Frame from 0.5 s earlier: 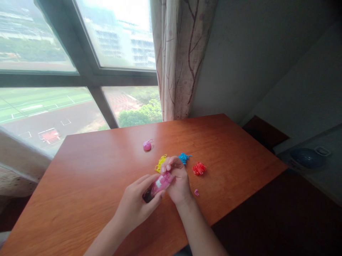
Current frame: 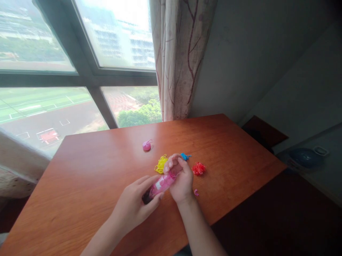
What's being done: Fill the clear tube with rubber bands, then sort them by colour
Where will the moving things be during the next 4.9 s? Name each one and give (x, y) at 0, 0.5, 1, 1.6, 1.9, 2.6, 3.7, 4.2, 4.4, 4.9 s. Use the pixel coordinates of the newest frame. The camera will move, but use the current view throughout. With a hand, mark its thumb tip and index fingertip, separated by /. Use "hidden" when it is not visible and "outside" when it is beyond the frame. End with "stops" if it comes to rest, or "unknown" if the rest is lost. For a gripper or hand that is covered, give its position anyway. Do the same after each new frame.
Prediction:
bunch of pink rubber bands: (166, 182) (166, 181) (162, 180) (160, 179) (161, 182) (161, 189) (155, 188) stops
small pink rubber band: (196, 192) (196, 192) (196, 192) (196, 192) (197, 191) (169, 186) hidden hidden hidden hidden
right hand: (179, 158)/(175, 161) (176, 161)/(166, 154) (168, 174)/(165, 159) (193, 177)/(189, 175) (200, 193)/(193, 192) (175, 185)/(169, 186) (207, 166)/(203, 164) (195, 161)/(199, 161) (192, 161)/(198, 161) (193, 161)/(196, 164)

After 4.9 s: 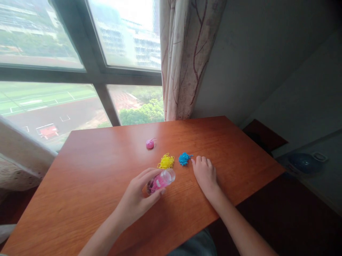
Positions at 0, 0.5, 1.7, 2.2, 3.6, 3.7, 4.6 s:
bunch of red rubber bands: hidden hidden (207, 193) (201, 181) (182, 166) stops
left hand: (162, 188)/(166, 175) (163, 189)/(167, 176) (165, 191)/(169, 177) stops
right hand: (194, 160)/(198, 164) (195, 158)/(198, 165) (196, 194)/(196, 193) (193, 170)/(194, 173) (184, 148)/(182, 153) (184, 148)/(182, 153) (186, 145)/(184, 155)

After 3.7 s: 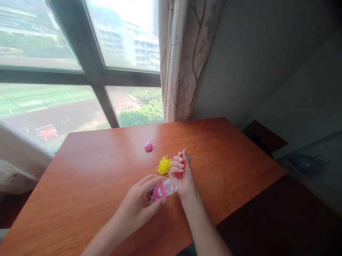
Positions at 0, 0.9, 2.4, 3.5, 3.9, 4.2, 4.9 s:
bunch of red rubber bands: (181, 169) (181, 168) (173, 172) (171, 175) (171, 176) (168, 176) (171, 178)
left hand: (165, 196)/(169, 183) (163, 197)/(169, 183) (163, 193)/(166, 181) stops
right hand: (183, 150)/(181, 156) (185, 147)/(183, 158) (181, 154)/(174, 167) (174, 157)/(170, 161) (171, 159)/(169, 158) (175, 159)/(166, 161) (173, 171)/(175, 161)

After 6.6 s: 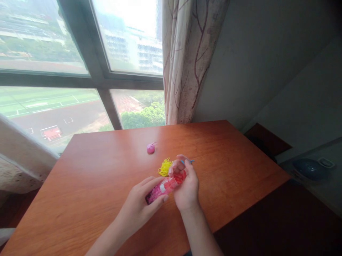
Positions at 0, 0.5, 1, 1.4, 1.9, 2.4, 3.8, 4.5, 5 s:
clear plastic tube: (161, 189) (161, 190) (162, 191) (160, 188) (158, 188) (157, 189) (161, 191) (148, 174) (150, 174)
bunch of pink rubber bands: (155, 194) (155, 195) (155, 196) (154, 194) (152, 192) (150, 193) (153, 192) (149, 186) (146, 182)
bunch of red rubber bands: (175, 181) (172, 184) (172, 186) (170, 182) (166, 183) (163, 187) (161, 190) (148, 173) (150, 173)
left hand: (166, 194)/(169, 181) (164, 195)/(168, 181) (165, 198)/(170, 183) (167, 193)/(168, 180) (163, 193)/(165, 177) (161, 194)/(166, 178) (162, 196)/(168, 181) (152, 180)/(151, 170) (153, 181)/(153, 170)
right hand: (186, 160)/(180, 159) (175, 173)/(177, 157) (180, 162)/(160, 164) (179, 166)/(168, 156) (171, 178)/(172, 156) (172, 181)/(165, 170) (180, 211)/(166, 196) (196, 177)/(190, 173) (196, 168)/(193, 163)

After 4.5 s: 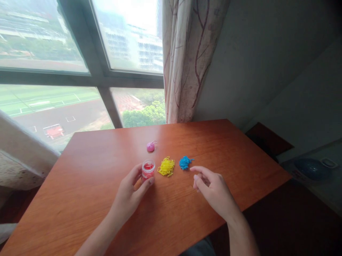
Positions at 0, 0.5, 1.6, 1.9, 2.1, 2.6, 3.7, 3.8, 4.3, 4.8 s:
clear plastic tube: (148, 172) (149, 172) (150, 174) (151, 174) (151, 174) (152, 176) (159, 186) (160, 187) (163, 191) (163, 191)
bunch of pink rubber bands: (148, 184) (146, 180) (145, 181) (146, 180) (147, 181) (147, 182) (152, 194) (152, 194) (154, 197) (153, 198)
bunch of red rubber bands: (148, 171) (149, 171) (150, 173) (151, 173) (151, 174) (152, 175) (159, 186) (160, 188) (162, 191) (162, 192)
bunch of blue rubber bands: (185, 163) (185, 163) (182, 161) (185, 159) (188, 157) (194, 152) (187, 164) (186, 166) (183, 169) (185, 169)
left hand: (151, 178)/(151, 168) (153, 180)/(153, 168) (153, 180)/(154, 168) (153, 181)/(154, 168) (153, 181)/(154, 168) (154, 181)/(155, 168) (161, 192)/(164, 178) (162, 194)/(165, 180) (164, 198)/(169, 185) (163, 200)/(169, 186)
right hand: (196, 176)/(190, 172) (195, 167)/(193, 162) (179, 161)/(182, 159) (180, 157)/(183, 158) (181, 156)/(183, 158) (194, 142)/(195, 150) (187, 155)/(187, 160) (186, 156)/(187, 162) (182, 158)/(181, 158) (184, 157)/(184, 159)

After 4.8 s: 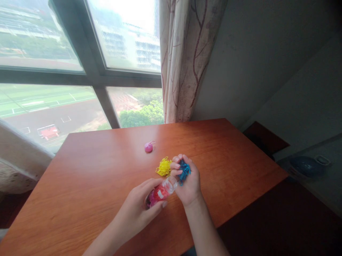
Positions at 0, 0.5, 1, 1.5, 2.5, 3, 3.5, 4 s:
bunch of red rubber bands: (160, 193) (160, 195) (158, 197) (156, 195) stops
bunch of blue rubber bands: (184, 171) (184, 169) (182, 173) (176, 176) (171, 184) (173, 182) (174, 180) (170, 185)
right hand: (183, 157)/(183, 160) (186, 150)/(182, 162) (187, 152)/(183, 166) (184, 158)/(177, 172) (170, 176)/(175, 166) (173, 166)/(172, 165) (178, 168)/(176, 157) (168, 171)/(173, 171)

